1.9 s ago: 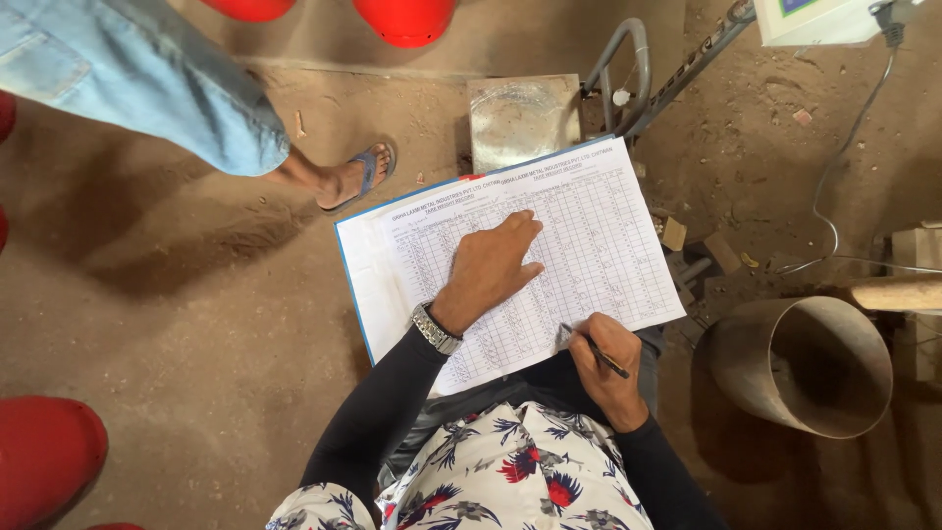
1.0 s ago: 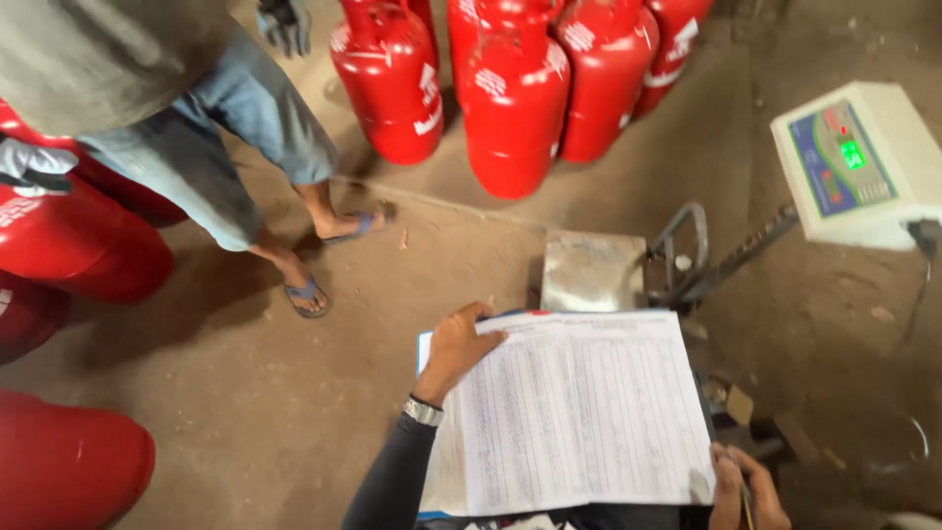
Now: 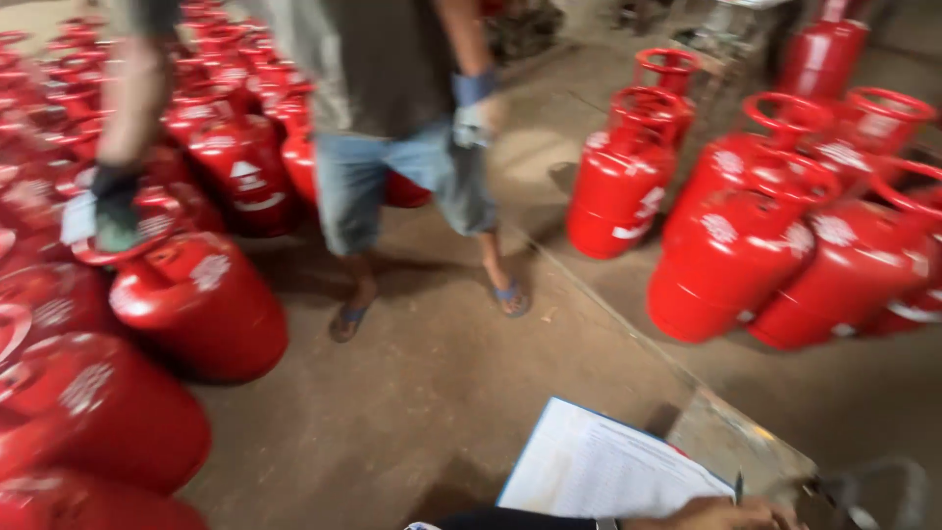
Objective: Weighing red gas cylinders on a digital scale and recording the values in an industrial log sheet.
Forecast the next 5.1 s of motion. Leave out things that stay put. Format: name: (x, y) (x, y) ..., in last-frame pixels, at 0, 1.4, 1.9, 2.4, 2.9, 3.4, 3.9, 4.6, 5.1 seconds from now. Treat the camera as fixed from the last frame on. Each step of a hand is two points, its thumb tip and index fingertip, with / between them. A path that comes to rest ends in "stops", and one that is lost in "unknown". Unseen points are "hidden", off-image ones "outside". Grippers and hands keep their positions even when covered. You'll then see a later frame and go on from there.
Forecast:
black pen: hidden (758, 526) (753, 470) (802, 350) (932, 374) outside (804, 374) (551, 367) (579, 391)
red gas cylinder: (194, 302) (194, 302) (194, 302) (194, 302) (859, 427) (858, 430) (836, 411) stops

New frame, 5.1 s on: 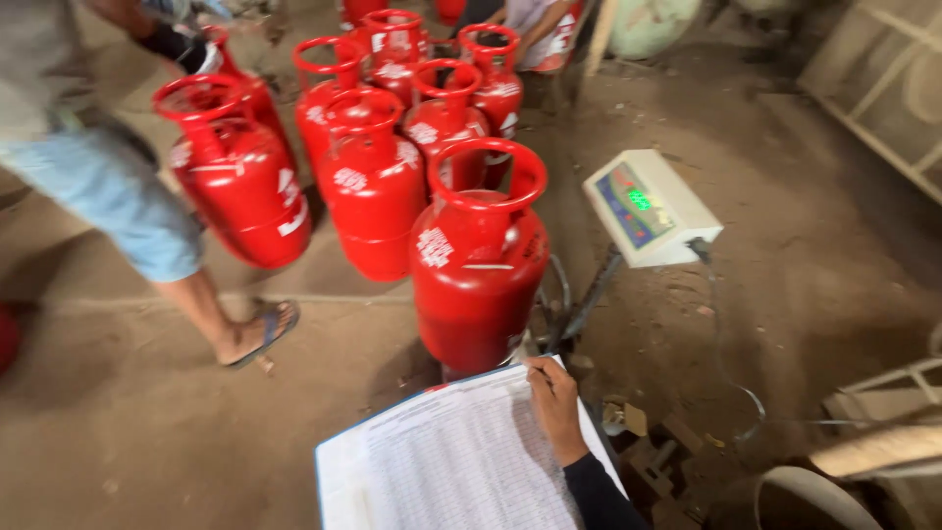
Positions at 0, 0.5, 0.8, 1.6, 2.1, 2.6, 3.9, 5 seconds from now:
log sheets in blue folder: (464, 459) (473, 441) (480, 441) (469, 451) (468, 483) (476, 493) (491, 471) (485, 469)
black pen: (329, 419) (370, 414) (470, 443) (471, 437) (486, 477) (623, 504) (499, 485) (463, 501)
small white chalk piece: (528, 364) (540, 282) (521, 242) (531, 260) (513, 356) (488, 486) hidden hidden
right hand: (530, 372)/(521, 365) (542, 288)/(543, 282) (524, 244)/(525, 242) (527, 271)/(531, 268) (490, 496)/(484, 473) (601, 503)/(612, 480) (500, 478)/(479, 464) (439, 497)/(440, 502)

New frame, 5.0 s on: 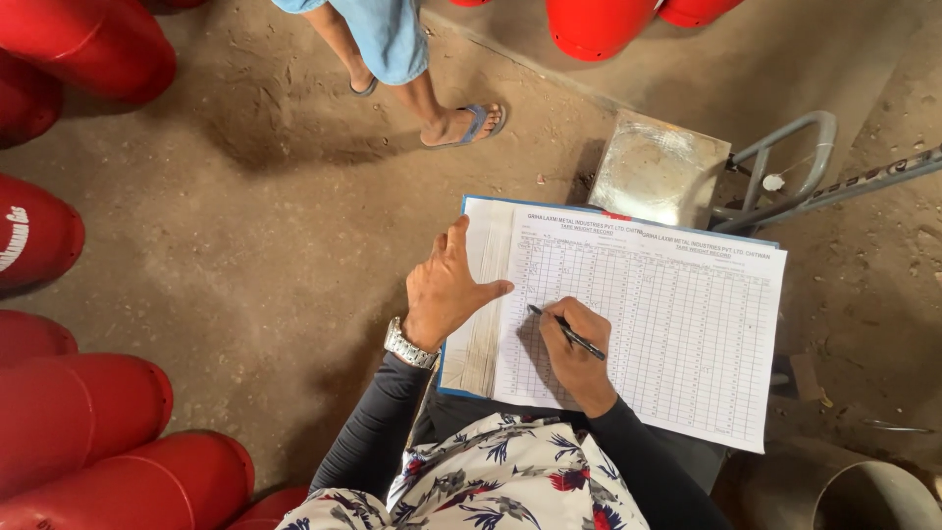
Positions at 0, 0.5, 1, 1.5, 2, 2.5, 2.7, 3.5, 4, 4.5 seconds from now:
log sheets in blue folder: (611, 321) (609, 320) (610, 320) (618, 325) (606, 335) (541, 273) (549, 286) (579, 328) (581, 327) (587, 326)
black pen: (568, 333) (572, 330) (566, 330) (580, 356) (588, 318) (646, 264) (636, 260) (589, 245) stops
small white chalk piece: hidden hidden hidden (475, 249) hidden hidden hidden (725, 275) stops
left hand: (509, 292)/(459, 215) (508, 291)/(460, 216) (505, 291)/(457, 220) (508, 257)/(500, 224) (608, 282)/(638, 281) (655, 275)/(650, 281) (633, 288)/(644, 277) (614, 243)/(624, 258) stops
right hand: (546, 315)/(546, 320) (550, 312)/(550, 319) (548, 311)/(547, 319) (558, 336)/(565, 327) (617, 321)/(624, 298) (671, 228)/(669, 223) (676, 244)/(671, 228) (724, 277)/(721, 265) stops

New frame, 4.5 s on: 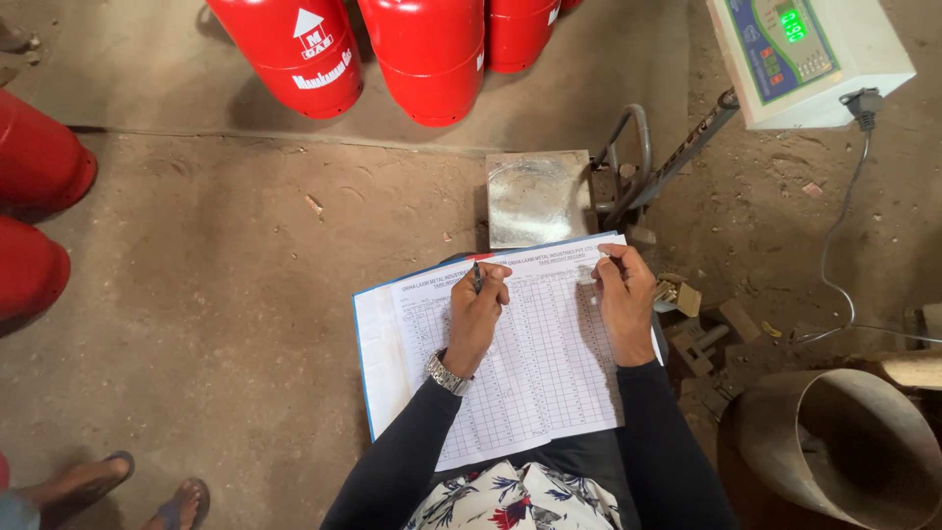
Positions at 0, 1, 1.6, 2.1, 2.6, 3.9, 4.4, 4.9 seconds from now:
log sheets in blue folder: (508, 353) (508, 354) (512, 351) (521, 353) (516, 354) hidden hidden (430, 336)
black pen: (477, 277) (479, 272) (480, 270) (471, 268) (473, 270) hidden hidden (526, 255)
left hand: (497, 270)/(510, 278) (495, 267)/(504, 280) (509, 274)/(505, 284) (497, 273)/(492, 287) (504, 282)/(496, 282) unknown

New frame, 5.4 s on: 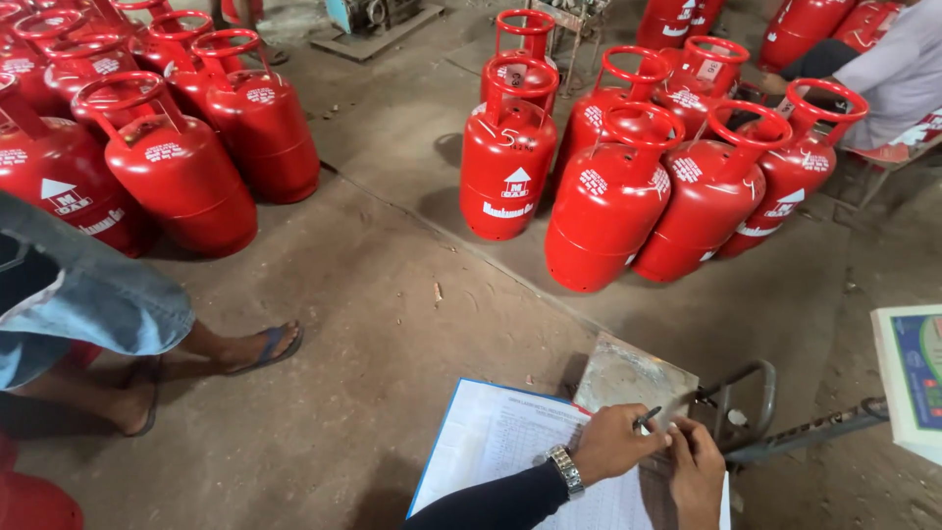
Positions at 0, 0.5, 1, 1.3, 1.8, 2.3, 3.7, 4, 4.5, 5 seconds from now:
log sheets in blue folder: (567, 471) (570, 476) (558, 459) (537, 454) (565, 474) (567, 476) (569, 487) (569, 482) (560, 492) (565, 504)
black pen: (646, 418) (651, 421) (650, 418) (649, 417) (619, 405) hidden hidden hidden (677, 529) (633, 454)
left hand: (666, 440)/(651, 436) (671, 441)/(654, 439) (671, 439)/(654, 435) (668, 440)/(653, 434) (661, 420)/(660, 418) (643, 491)/(631, 476) outside outside outside (662, 460)/(672, 483)
right hand: (675, 429)/(676, 419) (680, 434)/(678, 423) (679, 430)/(677, 420) (676, 428)/(676, 419) (674, 430)/(669, 423) (669, 424)/(665, 415) (681, 436)/(676, 426) (680, 433)/(675, 423) (683, 451)/(670, 435) (679, 434)/(675, 426)

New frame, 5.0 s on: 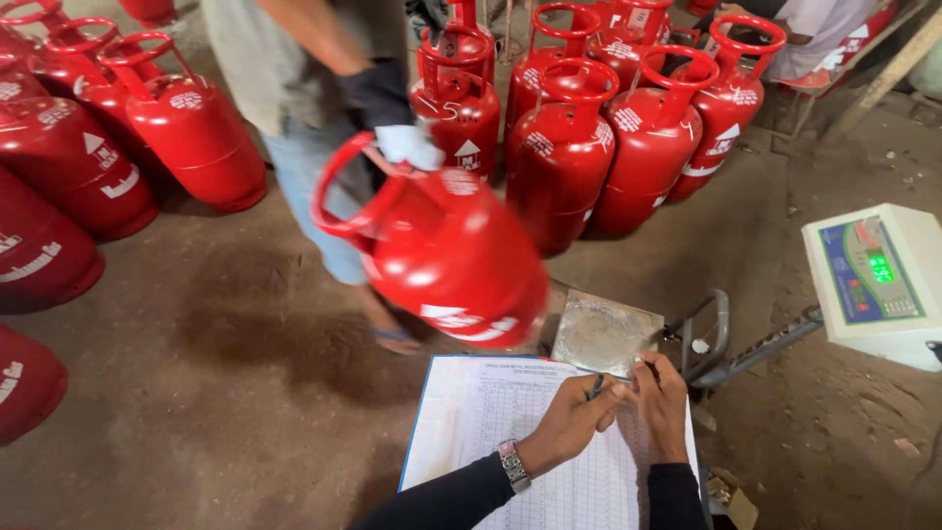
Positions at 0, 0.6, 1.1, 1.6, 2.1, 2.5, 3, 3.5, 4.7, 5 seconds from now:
log sheets in blue folder: (545, 449) (564, 456) (577, 450) (584, 457) (580, 461) (559, 455) (559, 436) (573, 415) (550, 442) (550, 442)
black pen: (595, 389) (640, 290) (672, 220) (717, 232) (696, 211) (599, 371) (586, 391) (586, 395) (574, 428) (573, 446)
small white chalk piece: (640, 362) (648, 361) (647, 359) (650, 362) (650, 364) (647, 363) (650, 359) (697, 289) (596, 415) hidden
red gas cylinder: (449, 253) (449, 253) (659, 276) (656, 285) (638, 277) stops
left hand: (620, 389)/(632, 407) (626, 235)/(625, 209) (677, 225)/(671, 205) (728, 244)/(704, 235) (717, 221)/(719, 205) (619, 368)/(631, 390) (608, 393)/(614, 410) (607, 399)/(605, 415) (574, 397)/(608, 408) (570, 409)/(611, 427)
right hand: (639, 364)/(635, 357) (649, 365)/(642, 358) (649, 364)/(642, 357) (650, 367)/(643, 358) (649, 367)/(643, 358) (649, 364)/(643, 356) (648, 363)/(644, 352) (699, 294)/(701, 287) (602, 424)/(606, 414) (580, 450)/(585, 438)

